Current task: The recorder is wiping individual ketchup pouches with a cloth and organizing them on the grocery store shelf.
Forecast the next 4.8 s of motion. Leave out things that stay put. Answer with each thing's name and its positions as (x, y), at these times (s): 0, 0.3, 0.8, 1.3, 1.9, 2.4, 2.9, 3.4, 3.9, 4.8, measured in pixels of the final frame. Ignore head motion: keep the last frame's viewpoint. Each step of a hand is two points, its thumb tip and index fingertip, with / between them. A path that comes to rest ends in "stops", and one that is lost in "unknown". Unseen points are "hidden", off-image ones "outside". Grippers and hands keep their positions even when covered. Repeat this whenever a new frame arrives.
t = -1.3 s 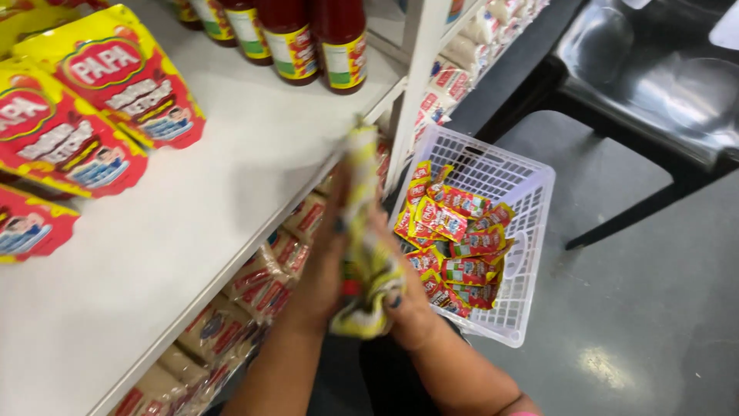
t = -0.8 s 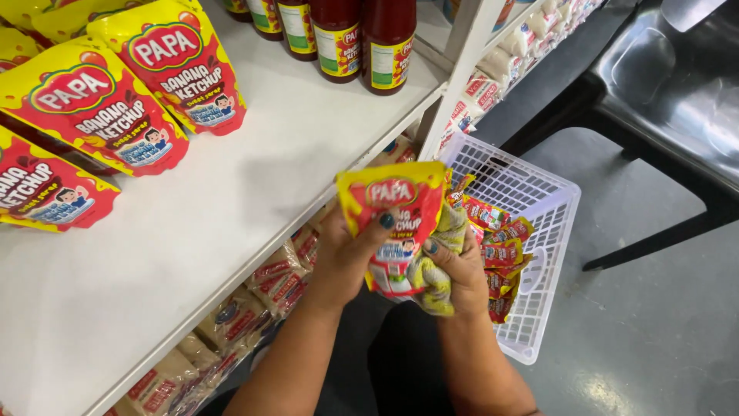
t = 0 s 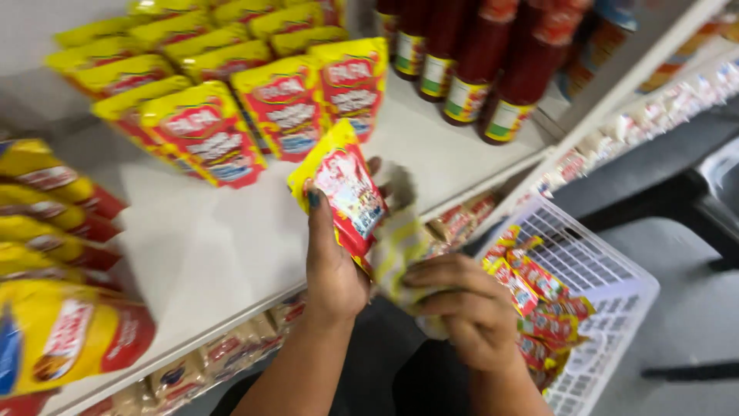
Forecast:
yellow and grey striped cloth: (404, 254) (323, 241) (298, 220) (402, 194) (470, 302) (493, 291) (494, 253) (489, 280) (480, 264) (509, 292)
red and yellow Papa banana ketchup pouch: (344, 196) (248, 193) (211, 172) (201, 183) stops
red and yellow Papa banana ketchup pouch: hidden hidden hidden hidden hidden hidden (444, 270) (459, 279) (446, 290) (488, 284)
left hand: (320, 198)/(357, 167) (301, 201)/(192, 157) (242, 178)/(141, 160) (251, 190)/(135, 184) (466, 296)/(492, 258) (456, 288)/(468, 249) (428, 268)/(459, 265) (455, 268)/(472, 263) (442, 276)/(457, 261) (478, 312)/(484, 265)
right hand: (441, 312)/(416, 309) (316, 260)/(309, 212) (265, 182)/(257, 181) (402, 192)/(409, 152) (474, 310)/(475, 289) (499, 290)/(498, 271) (498, 269)/(506, 230) (486, 298)/(492, 246) (472, 292)/(499, 239) (505, 292)/(536, 251)

